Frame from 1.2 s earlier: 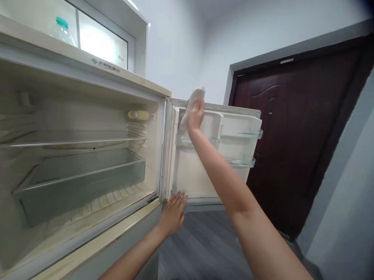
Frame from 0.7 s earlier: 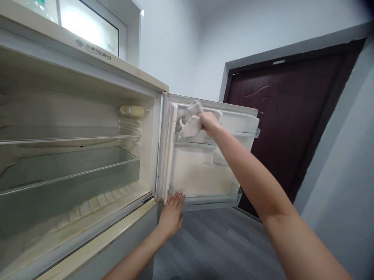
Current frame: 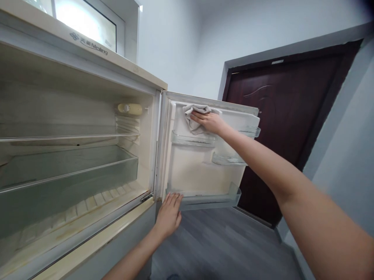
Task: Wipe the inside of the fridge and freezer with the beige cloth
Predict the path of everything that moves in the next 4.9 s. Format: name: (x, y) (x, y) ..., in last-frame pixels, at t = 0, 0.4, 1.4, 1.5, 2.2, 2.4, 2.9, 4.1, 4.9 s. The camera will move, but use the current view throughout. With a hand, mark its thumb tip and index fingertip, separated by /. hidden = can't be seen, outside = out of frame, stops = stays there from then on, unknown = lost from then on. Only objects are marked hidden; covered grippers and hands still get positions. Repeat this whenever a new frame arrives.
beige cloth: (195, 117) (199, 132) (201, 134) (207, 122) (205, 135) (227, 150) (193, 147) (236, 125) (232, 110)
left hand: (179, 212)/(184, 196) (179, 212)/(184, 196) (176, 212)/(184, 196) (177, 212)/(184, 196) (178, 211)/(184, 197) (178, 211)/(183, 197) (176, 213)/(182, 198) (176, 210)/(178, 200) (175, 210)/(177, 201)
right hand: (201, 122)/(190, 118) (204, 132)/(201, 132) (213, 130)/(205, 129) (215, 121)/(207, 115) (207, 149)/(200, 139) (231, 157)/(233, 149) (199, 144)/(197, 139) (237, 126)/(230, 128) (243, 115)/(229, 111)

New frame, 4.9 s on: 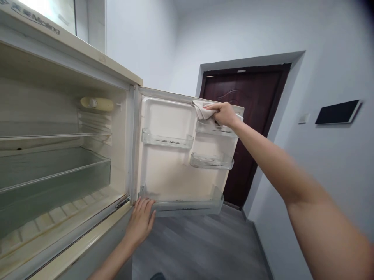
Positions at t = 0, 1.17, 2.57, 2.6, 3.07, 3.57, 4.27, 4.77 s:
beige cloth: (205, 110) (257, 97) (232, 138) (235, 138) (215, 144) (200, 149) (220, 149) (211, 160)
right hand: (214, 116)/(202, 112) (266, 107)/(257, 102) (223, 135)/(227, 134) (221, 135)/(227, 134) (212, 146)/(213, 136) (205, 150)/(197, 149) (225, 150)/(223, 152) (216, 159)/(211, 161)

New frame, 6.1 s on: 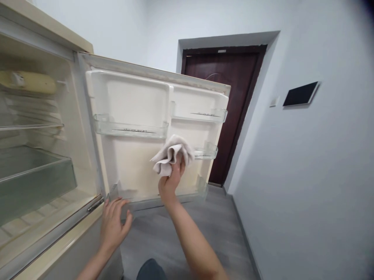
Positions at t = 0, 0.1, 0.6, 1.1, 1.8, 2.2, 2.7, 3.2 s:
beige cloth: (172, 155) (157, 159) (210, 165) (174, 168) (122, 149) (125, 182) (140, 180) (143, 156)
left hand: (128, 211)/(129, 202) (129, 211)/(130, 202) (129, 211)/(130, 202) (127, 213)/(131, 202) (121, 223)/(125, 204) (121, 222)/(125, 205) (122, 221)/(126, 204) (125, 218)/(129, 202)
right hand: (166, 169)/(170, 154) (156, 174)/(156, 162) (213, 157)/(205, 152) (170, 174)/(177, 163) (121, 163)/(117, 155) (130, 196)/(126, 187) (142, 187)/(130, 180) (144, 164)/(137, 152)

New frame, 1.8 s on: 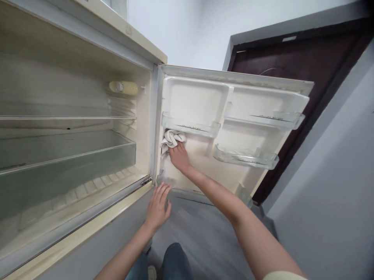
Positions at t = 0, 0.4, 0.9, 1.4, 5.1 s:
beige cloth: (172, 141) (172, 168) (183, 170) (188, 150) hidden
left hand: (167, 200)/(172, 186) (167, 200)/(172, 187) (167, 199)/(172, 186) (170, 197)/(174, 185) (162, 164)/(161, 158)
right hand: (171, 152)/(168, 145) (175, 181)/(172, 173) (184, 176)/(175, 168) (188, 157)/(185, 145) unknown

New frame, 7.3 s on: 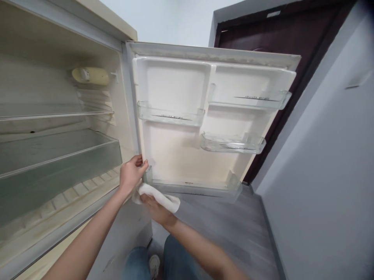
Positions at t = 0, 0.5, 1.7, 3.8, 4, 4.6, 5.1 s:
beige cloth: (158, 198) (219, 199) (122, 224) (146, 90) (140, 145) (264, 147) (278, 58)
left hand: (147, 161)/(145, 158) (148, 161)/(145, 157) (109, 195)/(111, 195) (173, 196)/(174, 198) (173, 196)/(174, 197) (174, 195)/(174, 195) (175, 195)/(174, 194)
right hand: (147, 205)/(139, 195) (214, 204)/(221, 193) (135, 198)/(120, 205) (120, 125)/(122, 127) (138, 167)/(136, 166) (279, 136)/(272, 137) (302, 56)/(299, 44)

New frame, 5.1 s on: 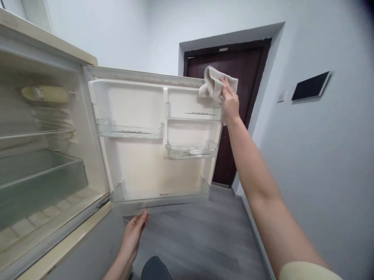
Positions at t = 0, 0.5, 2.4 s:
beige cloth: (215, 86) (219, 150) (232, 259)
fridge door with clear shelves: (161, 142) (161, 142) (165, 169)
right hand: (227, 85)/(225, 77) (215, 153)/(214, 148) (227, 242)/(223, 229)

